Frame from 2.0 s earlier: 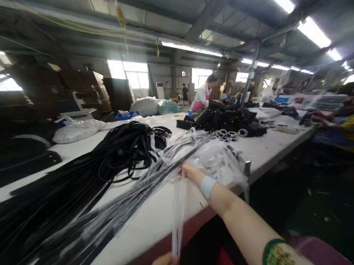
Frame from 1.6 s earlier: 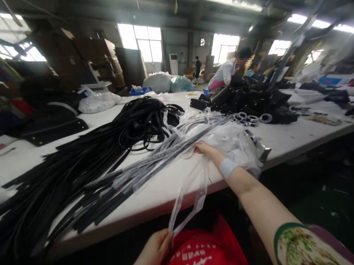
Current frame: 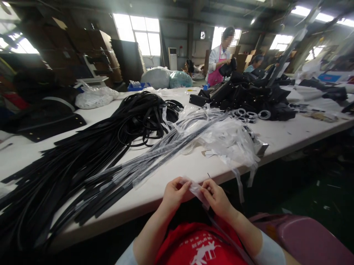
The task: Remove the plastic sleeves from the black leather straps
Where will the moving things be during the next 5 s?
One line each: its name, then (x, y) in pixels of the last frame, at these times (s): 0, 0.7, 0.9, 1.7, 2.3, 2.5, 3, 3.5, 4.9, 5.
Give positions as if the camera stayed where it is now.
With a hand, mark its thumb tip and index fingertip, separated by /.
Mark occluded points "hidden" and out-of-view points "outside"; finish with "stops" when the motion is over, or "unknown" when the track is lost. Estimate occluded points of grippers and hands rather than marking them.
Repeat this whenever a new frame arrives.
clear plastic sleeve: (209, 213) (195, 217) (195, 219) (150, 190) (150, 192) (153, 200) (192, 215) (184, 207) (178, 200) (180, 219)
black leather strap: hidden hidden hidden (138, 143) (136, 133) (177, 146) (210, 177) (195, 166) (208, 153) (206, 149)
left hand: (192, 183)/(192, 187) (185, 187)/(179, 193) (181, 182)/(175, 188) (153, 187)/(144, 191) (151, 186)/(145, 191) (152, 190)/(151, 194) (192, 222)/(186, 221) (187, 210)/(180, 211) (181, 201)/(181, 206) (180, 204)/(179, 208)
right hand: (201, 189)/(202, 191) (186, 203)/(185, 209) (182, 199)/(183, 205) (143, 148)/(140, 142) (141, 144)/(144, 148) (178, 168)/(179, 174) (213, 137)/(213, 140) (202, 132)/(202, 135) (177, 176)/(175, 184) (183, 178)/(180, 185)

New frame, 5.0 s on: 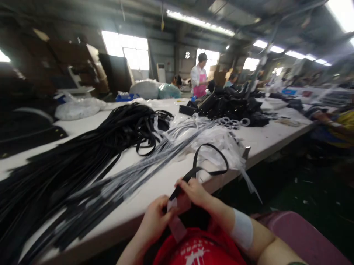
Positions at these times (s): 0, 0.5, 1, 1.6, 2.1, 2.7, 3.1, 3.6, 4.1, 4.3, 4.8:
clear plastic sleeve: (177, 225) (173, 225) (171, 225) (176, 217) (174, 204) (173, 201) (171, 197) (180, 187) (178, 190) (172, 226) (172, 207)
black leather strap: (198, 153) (208, 167) (211, 169) (196, 152) (200, 157) (195, 155) (196, 166) (193, 167) (192, 162) (181, 160) (179, 161)
left hand: (176, 209)/(175, 214) (179, 218)/(175, 219) (178, 217)/(173, 219) (177, 203)/(181, 218) (169, 194)/(174, 205) (171, 194)/(174, 207) (167, 192)/(172, 206) (176, 181)/(177, 196) (175, 183)/(176, 198) (171, 174)/(176, 184) (172, 166)/(177, 176)
right hand: (178, 182)/(175, 191) (191, 175)/(188, 180) (193, 178)/(188, 182) (177, 192)/(171, 198) (174, 184)/(169, 187) (191, 159)/(185, 163) (191, 162)/(185, 172) (191, 159)/(183, 161) (190, 155)/(185, 158) (173, 172)/(167, 171) (177, 148)/(170, 151)

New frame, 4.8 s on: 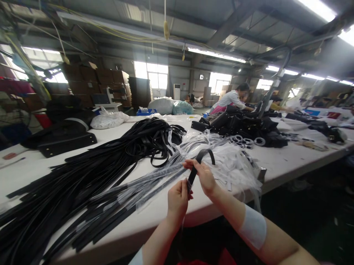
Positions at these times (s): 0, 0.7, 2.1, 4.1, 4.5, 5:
clear plastic sleeve: (184, 221) (183, 208) (184, 194) (176, 136) (176, 151) (173, 157)
black leather strap: (192, 175) (188, 176) (185, 188) (176, 136) (176, 151) (173, 157)
left hand: (186, 179)/(190, 190) (187, 156)/(190, 161) (196, 128)/(201, 142) (138, 163)/(141, 159) (147, 190)/(141, 178) (129, 180)/(129, 172)
right hand: (192, 162)/(185, 164) (190, 149)/(183, 149) (202, 109)/(191, 116) (206, 121)/(207, 124) (213, 166)/(215, 165) (209, 171)/(207, 177)

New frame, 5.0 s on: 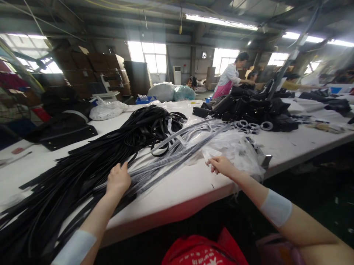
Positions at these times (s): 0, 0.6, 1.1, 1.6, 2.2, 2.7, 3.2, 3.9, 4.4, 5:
clear plastic sleeve: (209, 158) (201, 188) (211, 217) (198, 201) (182, 213) (152, 210) (155, 204) (155, 207) (177, 207) (179, 210)
black leather strap: hidden hidden hidden hidden hidden (153, 155) (152, 148) (151, 136) (186, 196) (205, 182)
left hand: (128, 170)/(127, 163) (196, 200)/(193, 208) (182, 225)/(184, 229) unknown
right hand: (209, 159)/(207, 165) (197, 212)/(188, 198) (206, 174)/(200, 180) (194, 204)/(192, 218) (181, 215)/(178, 215) (159, 159)/(158, 159) unknown

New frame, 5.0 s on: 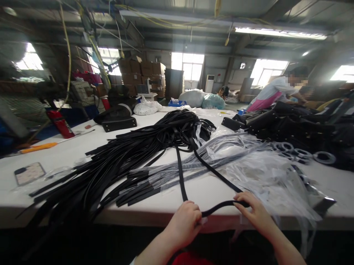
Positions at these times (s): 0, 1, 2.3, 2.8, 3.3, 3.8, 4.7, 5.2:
clear plastic sleeve: (202, 221) (220, 251) (210, 242) (210, 234) (209, 227) (212, 235) (203, 231) (207, 230)
black leather strap: (235, 202) (263, 181) (271, 182) (265, 179) (262, 176) (259, 176) (250, 177) (249, 178)
left hand: (203, 225)/(198, 228) (220, 236)/(211, 236) (215, 241)/(210, 240) (214, 214)/(212, 229) (210, 207)/(213, 217) (212, 205)/(214, 217) (216, 206)/(215, 218) (216, 204)/(217, 220)
right hand: (235, 204)/(236, 206) (240, 183)/(231, 183) (246, 194)/(239, 198) (224, 201)/(216, 198) (236, 200)/(226, 193) (232, 204)/(220, 194) (218, 200)/(215, 200) (222, 193)/(214, 190)

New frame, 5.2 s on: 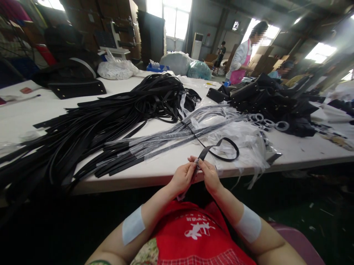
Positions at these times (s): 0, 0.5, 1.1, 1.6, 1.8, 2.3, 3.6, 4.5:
clear plastic sleeve: (188, 184) (191, 173) (194, 172) (194, 175) (195, 174) (194, 173) (182, 172) (187, 171)
black leather strap: (228, 141) (218, 141) (223, 140) (221, 146) (211, 153) (207, 150) (206, 119) (211, 116)
left hand: (197, 164)/(197, 176) (192, 165)/(193, 176) (192, 166)/(193, 177) (192, 169)/(192, 182) (195, 166)/(195, 178) (190, 167)/(193, 177) (194, 130)/(198, 144) (204, 115)/(206, 130)
right hand: (203, 155)/(196, 153) (197, 154)/(188, 155) (208, 141)/(201, 141) (210, 142)/(199, 146) (197, 155)/(185, 160) (200, 154)/(190, 155) (205, 120)/(190, 119) (229, 75)/(213, 86)

